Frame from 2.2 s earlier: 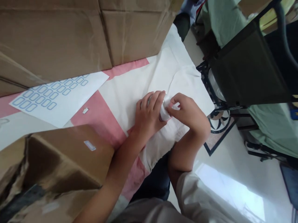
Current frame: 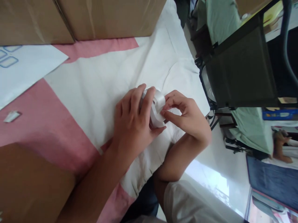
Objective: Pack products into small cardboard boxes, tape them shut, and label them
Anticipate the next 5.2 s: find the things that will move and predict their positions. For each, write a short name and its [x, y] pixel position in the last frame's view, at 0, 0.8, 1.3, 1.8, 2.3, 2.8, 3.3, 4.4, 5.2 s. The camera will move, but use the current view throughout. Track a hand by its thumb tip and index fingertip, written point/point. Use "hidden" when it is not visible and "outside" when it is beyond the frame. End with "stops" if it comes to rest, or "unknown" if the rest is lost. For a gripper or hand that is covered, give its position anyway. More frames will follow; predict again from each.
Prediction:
white tape dispenser: [156, 108] [158, 109] [158, 108] [157, 108] [157, 108] [157, 109] [158, 109] [150, 104] [147, 102]
left hand: [165, 119]/[155, 89] [165, 120]/[156, 88] [165, 121]/[158, 90] [166, 121]/[156, 89] [164, 120]/[155, 89] [164, 119]/[156, 88] [163, 119]/[155, 90] [166, 115]/[143, 83] [159, 111]/[134, 82]
right hand: [162, 113]/[165, 114] [167, 100]/[178, 103] [165, 103]/[169, 109] unknown

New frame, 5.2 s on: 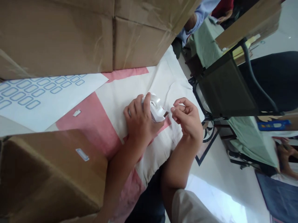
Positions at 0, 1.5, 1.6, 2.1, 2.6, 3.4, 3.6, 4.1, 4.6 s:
strip of clear tape: [168, 110] [174, 121] [175, 122] [173, 124] [174, 123] stops
left hand: [164, 114]/[148, 94] [168, 121]/[153, 95] [168, 121]/[153, 95] [165, 122]/[167, 105] [163, 122]/[168, 119] [165, 122]/[167, 119] [165, 122]/[166, 120] [166, 122]/[168, 119] [166, 122]/[171, 116]
right hand: [171, 109]/[176, 107] [177, 123]/[179, 125] [177, 123]/[177, 125] [176, 123]/[175, 124] [176, 123]/[175, 124] [178, 124]/[176, 125] stops

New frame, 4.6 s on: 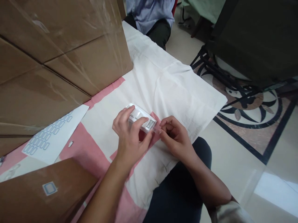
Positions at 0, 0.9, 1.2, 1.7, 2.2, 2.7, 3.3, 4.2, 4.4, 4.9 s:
strip of clear tape: [157, 130] [156, 130] [156, 130] [159, 134] outside hidden hidden hidden hidden hidden
small cardboard box with torn seam: [41, 193] [41, 193] [41, 193] [41, 193] [41, 193] [41, 193] outside outside outside outside
left hand: [150, 129]/[148, 122] [152, 129]/[148, 122] [153, 130]/[143, 118] [147, 131]/[134, 119] outside unknown
right hand: [158, 128]/[162, 129] [157, 129]/[161, 128] [157, 130]/[161, 129] [162, 133]/[168, 128] outside unknown

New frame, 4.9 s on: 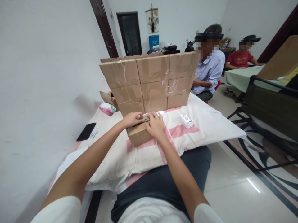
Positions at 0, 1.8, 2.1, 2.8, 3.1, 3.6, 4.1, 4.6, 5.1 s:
strip of clear tape: [145, 118] hidden [139, 127] [139, 124] stops
small cardboard box with torn seam: [142, 131] hidden [143, 131] [139, 125] stops
sheet of blue-bordered labels: [159, 113] [159, 113] [159, 113] [159, 113] [159, 113] [159, 113] [149, 113] [149, 116] [147, 114]
bunch of used label scraps: [94, 133] [94, 133] [98, 131] [118, 113] stops
left hand: [144, 121]/[141, 120] [105, 154]/[105, 151] [101, 126]/[98, 124] [119, 111]/[117, 110] [117, 113]/[116, 110] [148, 123]/[147, 115] [138, 118]/[141, 114] [144, 119]/[143, 115] [147, 121]/[146, 117]

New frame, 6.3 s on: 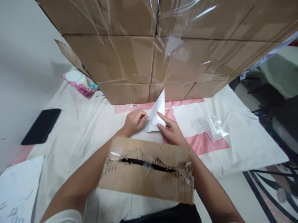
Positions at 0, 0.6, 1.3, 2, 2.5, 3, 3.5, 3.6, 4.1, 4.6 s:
strip of clear tape: [148, 165] [148, 165] [148, 165] [148, 165] [148, 165] [148, 169] [134, 177] [133, 175] [145, 177] hidden
small cardboard box with torn seam: [147, 169] [147, 169] [147, 169] [147, 169] [147, 169] [148, 175] [138, 186] [138, 184] [146, 195] [256, 103]
sheet of blue-bordered labels: [156, 116] [165, 117] [164, 119] [163, 116] [166, 117] stops
left hand: [147, 116]/[146, 118] [146, 114]/[146, 117] [149, 118]/[148, 120] [152, 121]/[151, 122] [150, 119]/[149, 121] [150, 119]/[149, 122] [148, 118]/[147, 123] [148, 118]/[147, 123] [147, 119]/[147, 122] [151, 119]/[149, 123]
right hand: [158, 125]/[157, 113] [166, 121]/[166, 116] [163, 114]/[164, 106] [161, 114]/[162, 104] [168, 123]/[165, 123] [185, 162]/[181, 163] [168, 209]/[177, 174] [164, 215]/[175, 178] [167, 210]/[194, 162] [257, 113]/outside

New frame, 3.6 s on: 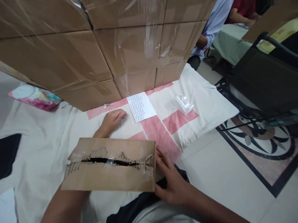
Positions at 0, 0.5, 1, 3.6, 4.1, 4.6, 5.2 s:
strip of clear tape: [110, 162] [119, 155] hidden hidden hidden hidden hidden
small cardboard box with torn seam: [111, 165] [116, 165] [206, 75] hidden hidden [245, 63] [245, 63]
open small cardboard box: [5, 71] [5, 71] [5, 71] outside [99, 188] outside [120, 199]
pink and teal wipes pack: [35, 97] [35, 97] [35, 97] hidden hidden outside [125, 181]
right hand: [154, 186]/[154, 152] [155, 181]/[166, 135] [209, 83]/[237, 77] outside [105, 191]/[131, 183] [149, 215]/[152, 206] [146, 214]/[150, 199]

